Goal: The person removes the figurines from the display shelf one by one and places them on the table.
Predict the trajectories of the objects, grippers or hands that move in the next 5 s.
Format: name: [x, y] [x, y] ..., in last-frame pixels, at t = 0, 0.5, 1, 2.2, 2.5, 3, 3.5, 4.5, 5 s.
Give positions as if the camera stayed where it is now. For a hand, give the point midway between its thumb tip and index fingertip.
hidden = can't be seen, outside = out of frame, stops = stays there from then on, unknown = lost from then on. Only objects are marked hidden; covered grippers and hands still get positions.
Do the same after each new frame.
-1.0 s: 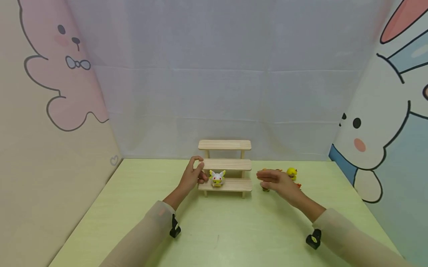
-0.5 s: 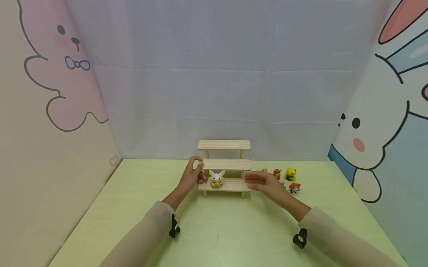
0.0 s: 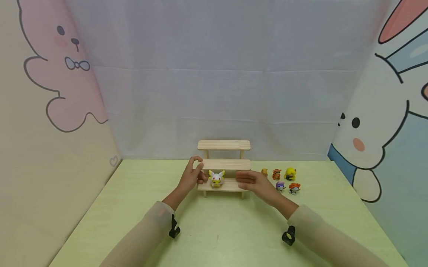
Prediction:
white and yellow big-eared figurine: [216, 179] [216, 179] [216, 179] [216, 179] [217, 179] [220, 180] [228, 182] [246, 184] [251, 184]
right hand: [236, 179] [228, 177] [219, 175] [212, 179] [212, 179] [215, 180] [223, 182] [241, 185] [245, 185]

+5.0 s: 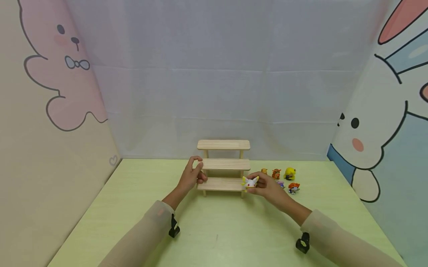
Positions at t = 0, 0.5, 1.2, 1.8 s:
white and yellow big-eared figurine: [251, 183] [258, 184] [264, 191] [267, 195]
right hand: [246, 184] [252, 186] [260, 192] [263, 196]

